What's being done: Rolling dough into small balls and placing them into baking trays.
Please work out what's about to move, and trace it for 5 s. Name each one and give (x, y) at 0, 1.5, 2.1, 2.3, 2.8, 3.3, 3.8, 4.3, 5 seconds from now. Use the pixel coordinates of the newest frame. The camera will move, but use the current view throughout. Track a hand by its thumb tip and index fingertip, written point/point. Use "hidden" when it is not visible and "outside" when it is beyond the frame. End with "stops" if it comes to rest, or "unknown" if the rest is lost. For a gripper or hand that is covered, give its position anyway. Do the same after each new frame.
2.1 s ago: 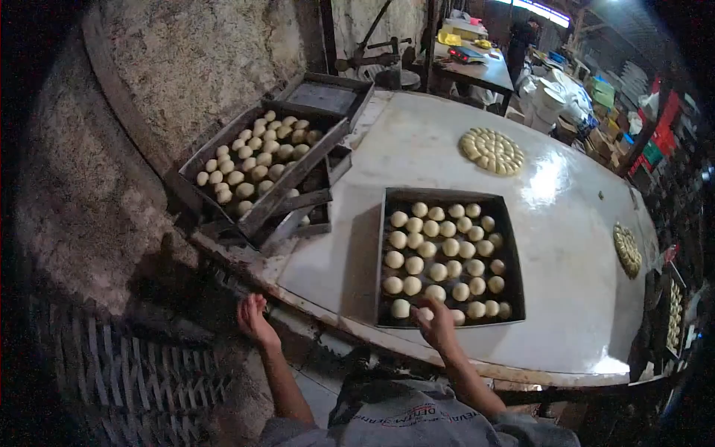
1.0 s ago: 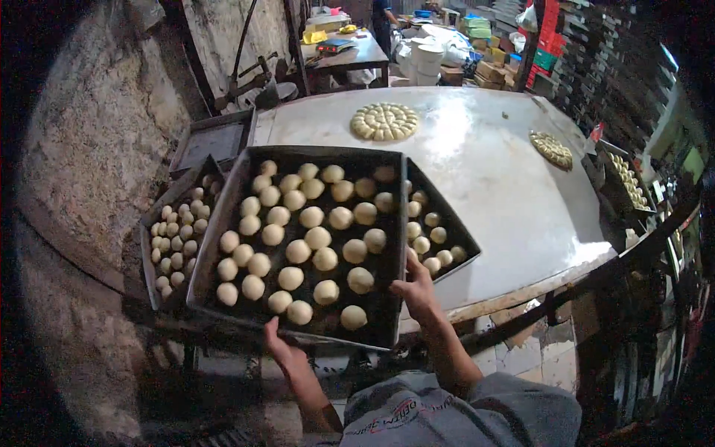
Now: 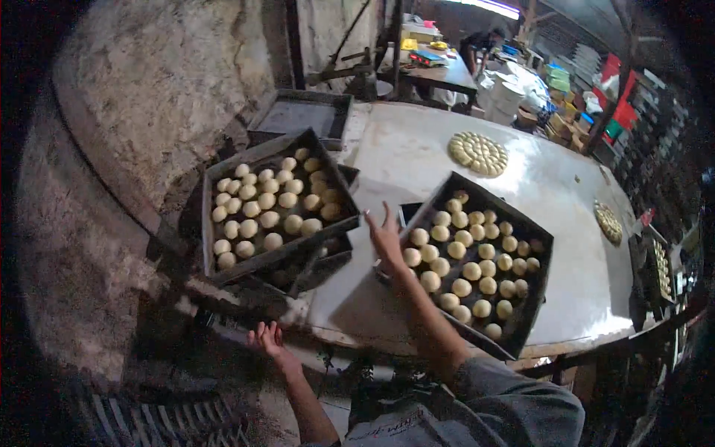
metal tray of dough balls: (299, 266) (299, 266) (276, 217) (278, 217) (301, 229) (452, 227) (493, 242) stops
metal tray of dough balls: hidden (336, 248) (336, 248) (336, 248) (336, 248) (336, 248) (336, 248) (336, 248) (266, 217)
left hand: (263, 331)/(254, 326) (381, 345)/(390, 348) (247, 310)/(255, 308) (228, 299)/(233, 295) (238, 284)/(245, 278) (331, 277)/(338, 265) (313, 294)/(305, 271) (221, 280)/(216, 277) (219, 284)/(217, 273)
right hand: (368, 216)/(386, 202) (598, 284)/(600, 272) (308, 278)/(328, 262) (306, 284)/(325, 257) (327, 306)/(350, 262) (507, 358)/(534, 303) (596, 346)/(605, 326) (348, 259)/(367, 250) (309, 236)/(318, 214)

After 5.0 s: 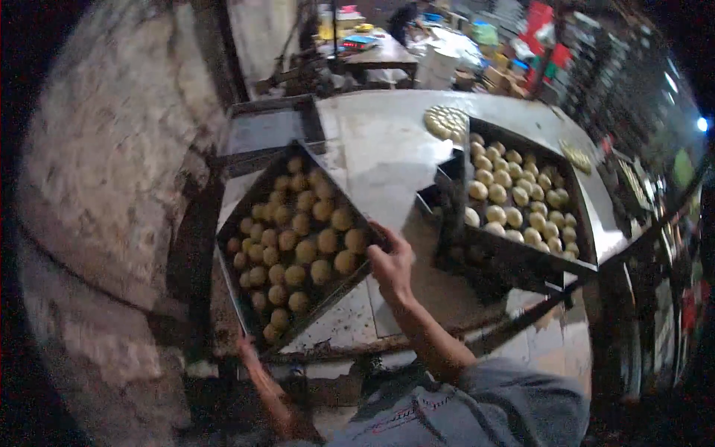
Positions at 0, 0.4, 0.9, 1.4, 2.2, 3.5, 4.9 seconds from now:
metal tray of dough balls: (430, 203) (430, 203) (430, 203) (430, 203) hidden (551, 215) hidden
metal tray of dough balls: (460, 248) (460, 248) (460, 248) (460, 248) hidden (565, 255) hidden
metal tray of dough balls: (451, 184) (451, 184) (451, 184) (451, 184) hidden (579, 264) hidden
metal tray of dough balls: (520, 201) (520, 201) (520, 201) (520, 201) (546, 174) (555, 141) hidden
metal tray of dough balls: (294, 246) (362, 202) (546, 183) (508, 201) (470, 234) (605, 196) hidden
left hand: (253, 337)/(242, 325) (287, 347)/(270, 335) (465, 267)/(435, 239) (442, 258)/(428, 237) (445, 280)/(437, 276) (549, 282)/(543, 278) (517, 424)/(513, 421)
right hand: (372, 250)/(371, 224) (510, 285)/(516, 234) (624, 237)/(625, 215) (597, 220)/(598, 209) (550, 285)/(547, 285) (615, 305)/(610, 306) outside

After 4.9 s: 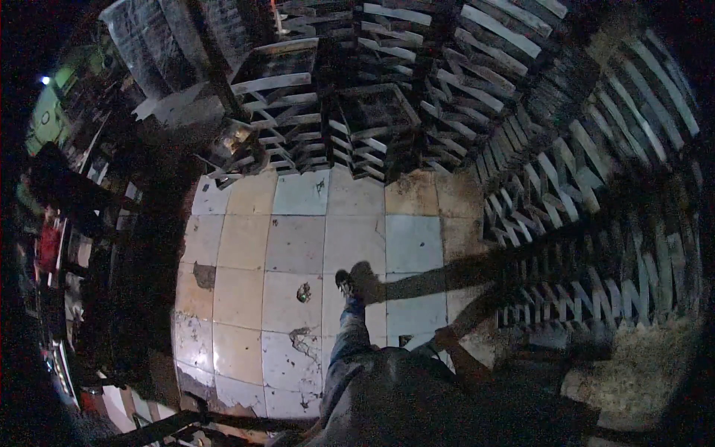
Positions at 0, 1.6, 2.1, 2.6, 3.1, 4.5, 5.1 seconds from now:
metal tray with dark round marks: (374, 117) (378, 118) (345, 183) (284, 326) outside outside outside
left hand: (324, 382)/(326, 383) (335, 204)/(327, 214) (407, 306)/(412, 309) (391, 376)/(390, 373) outside outside outside
right hand: (432, 330)/(436, 335) (389, 148)/(387, 154) (323, 216)/(326, 217) (293, 299)/(295, 295) outside outside outside

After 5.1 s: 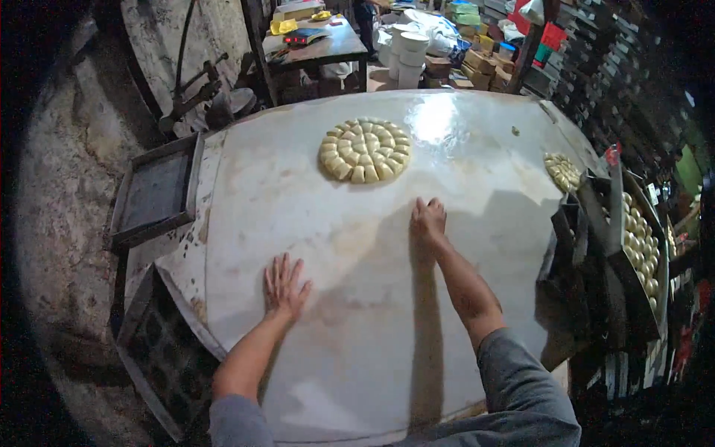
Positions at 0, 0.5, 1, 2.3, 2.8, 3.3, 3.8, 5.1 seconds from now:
round slab of divided dough: (365, 151) (357, 153) (335, 136) (356, 288) stops
small dough ball: hidden hidden hidden hidden (366, 340) (403, 411) (321, 401) (315, 394)
small dough ball: hidden hidden hidden hidden (384, 317) (417, 387) (463, 379) hidden
left hand: (310, 286)/(298, 262) (313, 295)/(302, 267) (311, 293)/(302, 269) (376, 301)/(370, 299) (376, 346)/(362, 340) (404, 417)/(399, 407) (323, 405)/(316, 399) (309, 386)/(303, 386)
right hand: (416, 208)/(419, 204) (376, 138)/(379, 132) (334, 113)/(330, 119) (439, 349)/(441, 345) (388, 306)/(391, 296) (411, 388)/(414, 384) (466, 373)/(465, 364) (460, 356)/(463, 351)

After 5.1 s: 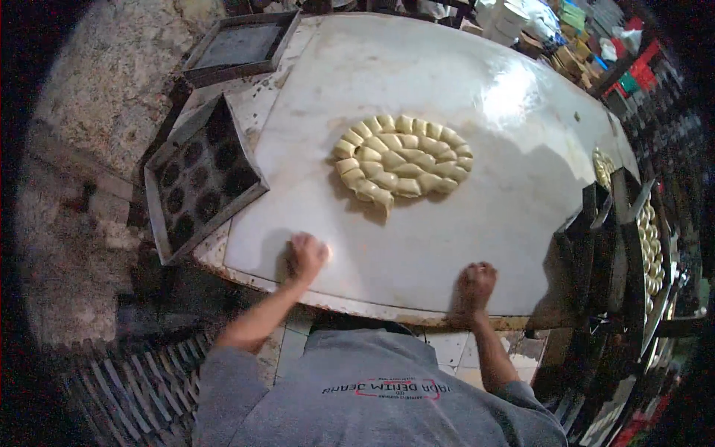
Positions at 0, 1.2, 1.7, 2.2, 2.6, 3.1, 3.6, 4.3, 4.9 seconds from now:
small dough ball: (322, 253) (285, 213) (298, 243) (223, 207) stops
small dough ball: hidden hidden (435, 271) (229, 154) (237, 189) stops
small dough ball: hidden hidden hidden hidden hidden (367, 191) (314, 256) (324, 196) (274, 209)
small dough ball: hidden hidden hidden hidden hidden (383, 198) (447, 287) hidden hidden
left hand: (320, 241)/(315, 239) (292, 210)/(290, 212) (292, 246)/(292, 231) (214, 223)/(221, 208) (308, 239)/(307, 238) (374, 194)/(360, 188) (318, 253)/(313, 239) (336, 195)/(329, 196) (304, 210)/(302, 208)
right hand: (467, 266)/(472, 263) (483, 258)/(489, 256) (428, 269)/(435, 261) (215, 171)/(224, 146) (385, 244)/(398, 239) (378, 214)/(387, 203) (443, 287)/(460, 279) (481, 234)/(488, 233) (492, 241)/(495, 242)

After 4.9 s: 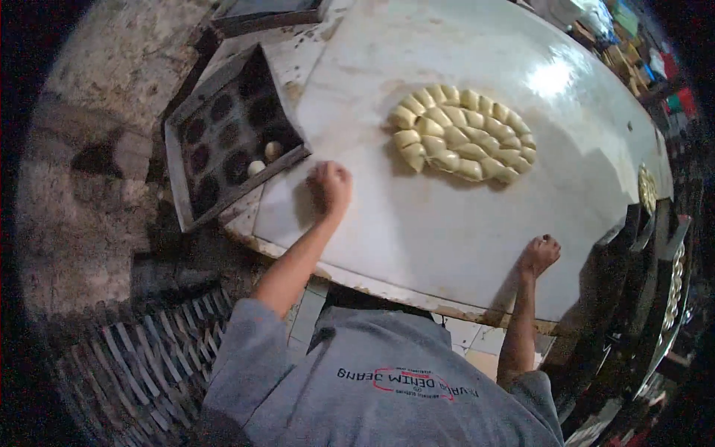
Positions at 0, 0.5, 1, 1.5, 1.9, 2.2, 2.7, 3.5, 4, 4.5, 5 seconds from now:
small dough ball: (315, 175) (260, 187) (231, 169) stops
small dough ball: hidden (458, 228) (247, 135) (251, 148) stops
small dough ball: hidden hidden hidden hidden (407, 175) (366, 218) (399, 254) (376, 240) (366, 235) (358, 219) (242, 190)
small dough ball: hidden hidden hidden hidden hidden hidden (468, 278) hidden hidden hidden (280, 107)
left hand: (349, 178)/(347, 176) (261, 187)/(260, 175) (251, 240)/(277, 223) (403, 166)/(390, 152) (413, 159)/(398, 154) (373, 209)/(379, 205) (401, 243)/(402, 243) (390, 232)/(384, 229) (373, 224)/(370, 222) (357, 225)/(360, 211) (247, 195)/(245, 182)
right hand: (536, 238)/(540, 240) (466, 221)/(469, 213) (254, 134)/(259, 112) (469, 235)/(474, 237) (441, 209)/(445, 208) (376, 203)/(384, 190) (481, 264)/(475, 265) (515, 262)/(521, 261) (513, 254)/(516, 251) (502, 257)/(514, 253) (276, 116)/(287, 97)

